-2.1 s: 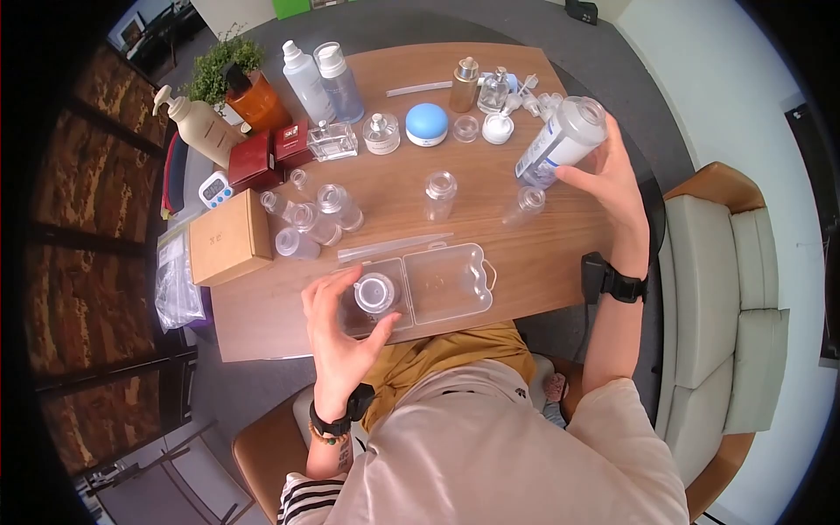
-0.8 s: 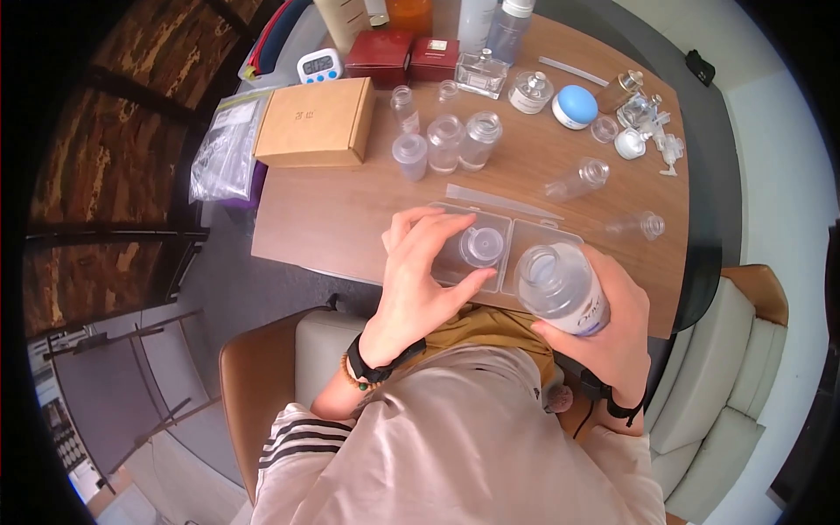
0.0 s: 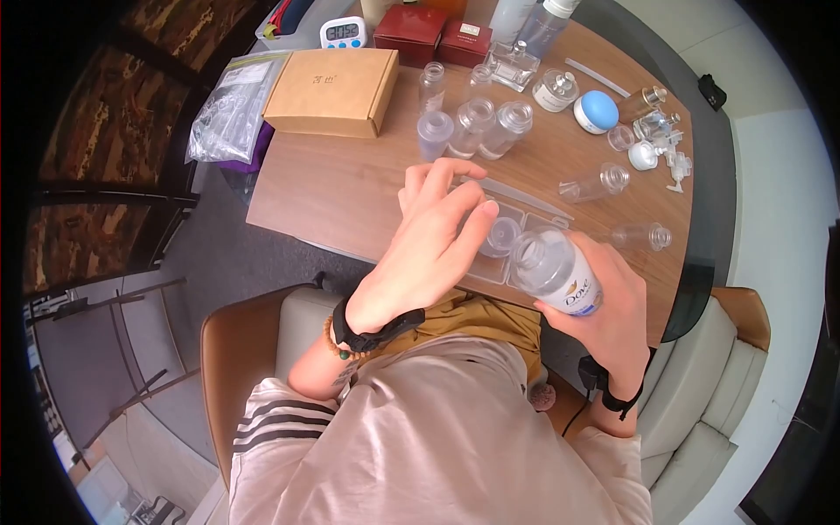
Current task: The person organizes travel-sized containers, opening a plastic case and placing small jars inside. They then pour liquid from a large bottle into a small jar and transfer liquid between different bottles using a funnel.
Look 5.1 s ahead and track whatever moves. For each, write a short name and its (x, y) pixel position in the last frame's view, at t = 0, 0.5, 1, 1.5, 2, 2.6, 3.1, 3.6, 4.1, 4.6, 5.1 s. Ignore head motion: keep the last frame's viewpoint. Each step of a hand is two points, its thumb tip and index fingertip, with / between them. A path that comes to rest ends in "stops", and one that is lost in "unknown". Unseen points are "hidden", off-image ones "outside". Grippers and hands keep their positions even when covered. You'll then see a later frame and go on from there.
left hand: (484, 213)/(477, 217) (491, 213)/(483, 216) (495, 208)/(487, 219) (500, 218)/(488, 232) (503, 216)/(492, 230) stops
right hand: (545, 299)/(567, 236) (551, 297)/(570, 232) (558, 297)/(577, 228) (565, 301)/(583, 228) stops

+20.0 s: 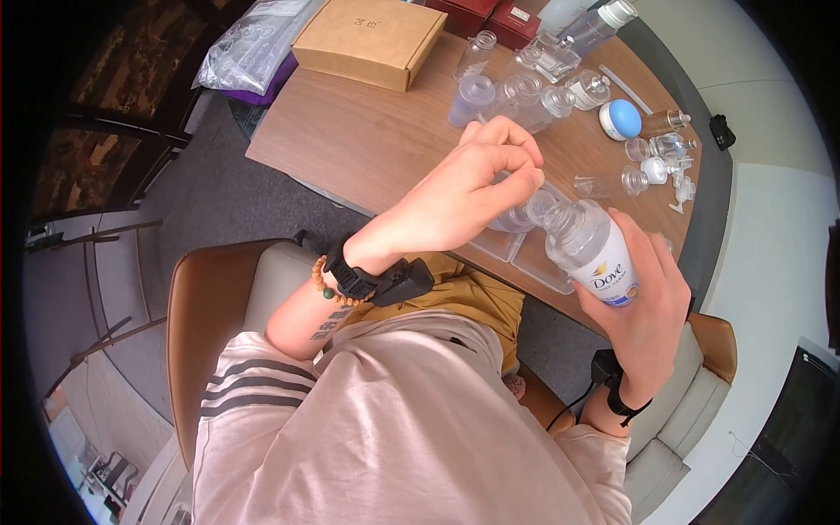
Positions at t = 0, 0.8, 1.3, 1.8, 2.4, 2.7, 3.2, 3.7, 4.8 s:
large clear Dove bottle: (591, 251) (600, 259) (652, 310) (702, 327) (697, 230) (691, 223) stops
left hand: (535, 185)/(524, 195) (529, 182)/(515, 195) (524, 185)/(511, 192) (494, 159)/(470, 179) (419, 138)/(383, 164) (424, 147)/(407, 151) (417, 139)/(416, 134) (406, 126)/(416, 142) (454, 145)/(426, 111)
right hand: (593, 287)/(614, 216) (578, 287)/(617, 225) (614, 332)/(660, 275) (677, 327)/(708, 299) (686, 226)/(710, 216) (687, 221)/(711, 213) (622, 382)/(628, 392) (597, 483)/(617, 465) (490, 233)/(561, 196)

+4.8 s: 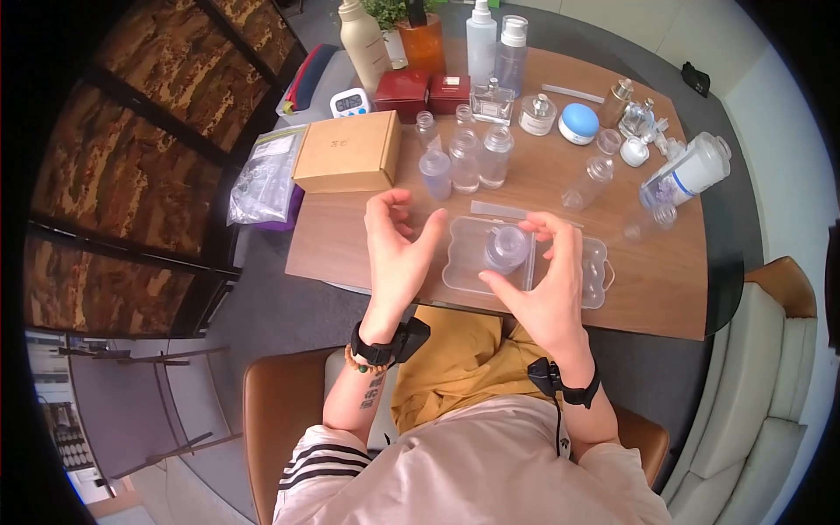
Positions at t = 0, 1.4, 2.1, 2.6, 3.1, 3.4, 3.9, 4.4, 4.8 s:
small clear bottle with blue print: (507, 248) (589, 265) (583, 254) (577, 244) stops
frosted bottle with pink and purple print: (436, 175) (484, 247) (432, 238) (411, 248) (400, 251) (402, 251) (404, 247) (402, 249) (390, 255)
left hand: (438, 215)/(407, 197) (482, 266)/(476, 223) (436, 257)/(411, 208) (413, 268)/(382, 214) (398, 279)/(365, 220) (401, 284)/(374, 219) (402, 279)/(378, 217) (399, 280)/(375, 219) (389, 283)/(356, 226)
right hand: (492, 276)/(532, 216) (571, 280)/(601, 243) (563, 275)/(601, 223) (558, 282)/(601, 223) (499, 306)/(498, 227) (511, 292)/(490, 216) (509, 290)/(491, 217) (500, 293)/(485, 214) (502, 292)/(489, 224)

